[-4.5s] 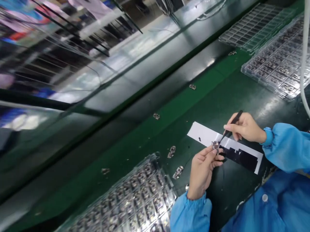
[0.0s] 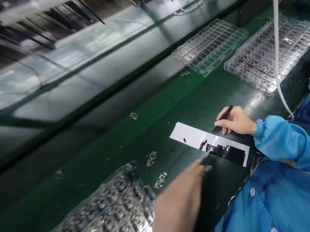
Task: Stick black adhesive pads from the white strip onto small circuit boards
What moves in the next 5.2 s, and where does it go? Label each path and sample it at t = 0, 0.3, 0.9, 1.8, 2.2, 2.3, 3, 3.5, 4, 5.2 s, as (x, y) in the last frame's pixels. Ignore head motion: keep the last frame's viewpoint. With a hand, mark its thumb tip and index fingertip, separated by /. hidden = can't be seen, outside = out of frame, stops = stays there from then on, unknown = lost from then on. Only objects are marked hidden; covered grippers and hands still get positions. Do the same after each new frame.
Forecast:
black tweezers: (223, 118) (234, 128) (234, 130) (238, 117) (218, 134) (217, 134) (219, 136) (222, 138) (223, 145) (221, 128)
small circuit board: (206, 168) (237, 163) (235, 159) (210, 151) (207, 153) (205, 153) (207, 153) (209, 157) (211, 159) (64, 165)
left hand: (197, 176)/(199, 169) (227, 169)/(231, 168) (228, 166)/(231, 168) (214, 155)/(213, 156) (212, 155)/(211, 154) (212, 155)/(211, 154) (212, 156)/(210, 155) (209, 156)/(212, 157) (209, 158)/(214, 158) unknown
right hand: (213, 126)/(218, 121) (225, 135)/(232, 132) (227, 137)/(231, 135) (229, 118)/(233, 118) (207, 141)/(214, 137) (207, 141)/(214, 138) (206, 145)/(214, 140) (210, 147)/(214, 146) (214, 151)/(214, 150) (212, 132)/(215, 134)

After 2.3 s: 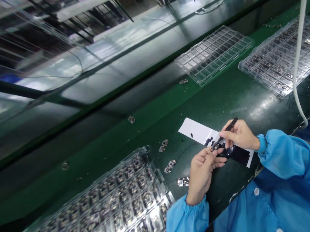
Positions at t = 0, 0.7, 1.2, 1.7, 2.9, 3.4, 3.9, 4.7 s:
black tweezers: (227, 131) (228, 132) (231, 135) (231, 142) (230, 126) (227, 125) (234, 121) (242, 131)
small circuit board: (215, 146) (216, 147) (217, 151) (219, 153) (100, 139) stops
small circuit board: (131, 119) (131, 119) (131, 119) (131, 119) hidden hidden (207, 169) (244, 160)
right hand: (216, 136)/(223, 134) (216, 139)/(223, 136) (219, 141)/(222, 141) (222, 146)/(222, 146) (221, 129)/(224, 131) (219, 128)/(222, 130) (225, 127)/(229, 123) (234, 137)/(238, 134)

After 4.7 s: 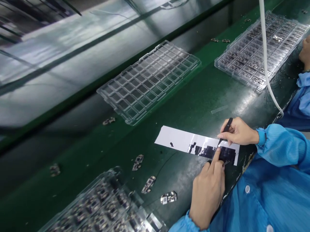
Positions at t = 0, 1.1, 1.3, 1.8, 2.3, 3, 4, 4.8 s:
black tweezers: (225, 131) (232, 110) (214, 132) (210, 136) (211, 138) (216, 132) (209, 129) (214, 124)
small circuit board: (225, 164) (190, 158) (191, 160) (192, 161) (190, 163) (170, 181) hidden hidden
small circuit board: (109, 121) (109, 121) (109, 121) (109, 121) (109, 121) (109, 121) hidden (190, 181)
left hand: (221, 168)/(222, 169) (201, 158)/(198, 155) (203, 157)/(199, 154) (205, 157)/(201, 155) (203, 157)/(202, 158) (193, 165)/(196, 166) (42, 158)/(40, 161) (197, 190)/(200, 179)
right hand: (217, 139)/(222, 135) (224, 111)/(229, 112) (205, 135)/(212, 133) (197, 143)/(206, 139) (198, 149)/(206, 143) (204, 141)/(209, 139) (200, 134)/(204, 137) (205, 130)/(212, 128)

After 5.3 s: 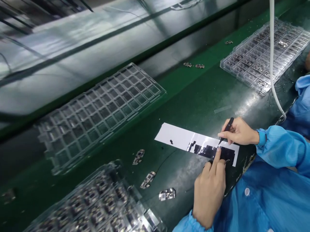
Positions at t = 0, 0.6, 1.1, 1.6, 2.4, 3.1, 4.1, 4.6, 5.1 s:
black tweezers: (226, 131) (225, 132) (226, 132) (220, 129) (217, 132) (217, 133) (224, 124) (224, 124) (222, 131)
small circuit board: (227, 162) (225, 160) (225, 160) (201, 148) (205, 149) (206, 148) (149, 126) (124, 106) (124, 106)
left hand: (220, 168)/(223, 166) (219, 168)/(223, 166) (220, 168)/(223, 166) (207, 154)/(208, 153) (210, 155)/(211, 147) (211, 154)/(211, 149) (153, 129)/(153, 129) (113, 130)/(108, 124) (218, 164)/(216, 153)
right hand: (216, 138)/(223, 135) (217, 140)/(222, 136) (217, 137)/(223, 135) (212, 130)/(218, 130) (206, 142)/(213, 138) (205, 145)/(212, 140) (216, 127)/(216, 128) (215, 128)/(215, 127) (213, 138)/(220, 136)

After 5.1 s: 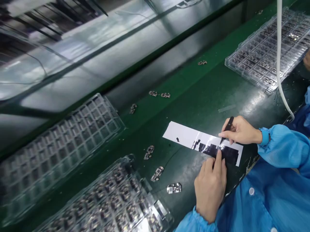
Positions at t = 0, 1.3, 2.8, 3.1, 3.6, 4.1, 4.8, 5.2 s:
black tweezers: (226, 130) (222, 131) (220, 111) (222, 107) (235, 91) (230, 92) (223, 110) (211, 128)
small circuit board: (154, 93) (154, 93) (69, 95) (118, 93) (204, 112) stops
small circuit board: (166, 95) (166, 95) (79, 102) (123, 99) (213, 127) stops
small circuit board: (202, 63) (202, 63) (202, 63) (202, 63) (202, 63) (170, 78) (201, 133) (199, 146)
left hand: (222, 162)/(220, 152) (222, 158)/(220, 148) (82, 94)/(80, 94) (124, 95)/(130, 99) (185, 105)/(182, 104) (163, 78)/(164, 80) (194, 148)/(193, 151) (205, 149)/(205, 146)
right hand: (217, 138)/(224, 135) (212, 137)/(220, 136) (209, 114)/(217, 117) (212, 108)/(219, 112) (222, 91)/(227, 99) (219, 91)/(225, 98) (211, 114)/(218, 115) (199, 134)/(210, 131)

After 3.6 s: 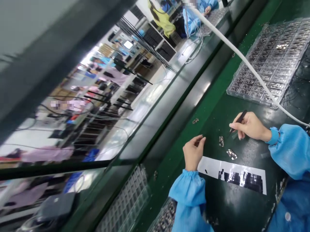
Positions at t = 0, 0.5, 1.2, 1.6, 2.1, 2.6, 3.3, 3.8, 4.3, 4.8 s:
black tweezers: (238, 121) (234, 123) (232, 141) (227, 158) (227, 159) (227, 160) (229, 163) (229, 149) (231, 144) (242, 155)
small circuit board: (196, 121) (190, 122) (215, 177) (221, 179) (218, 180) (218, 180) (214, 182) (174, 179) (159, 186) (159, 186)
left hand: (205, 137)/(203, 136) (187, 119)/(187, 119) (218, 178)/(219, 180) (229, 176)/(229, 171) (231, 180)/(229, 169) (231, 180)/(230, 170) (228, 177)/(228, 172) (186, 172)/(186, 170) unknown
right hand: (227, 127)/(234, 128) (224, 127)/(232, 128) (222, 148)/(230, 145) (219, 166)/(228, 159) (219, 171)/(227, 164) (218, 172)/(227, 164) (223, 174)/(225, 173) (221, 158)/(223, 157) (220, 152)/(224, 150) (233, 165)/(239, 159)

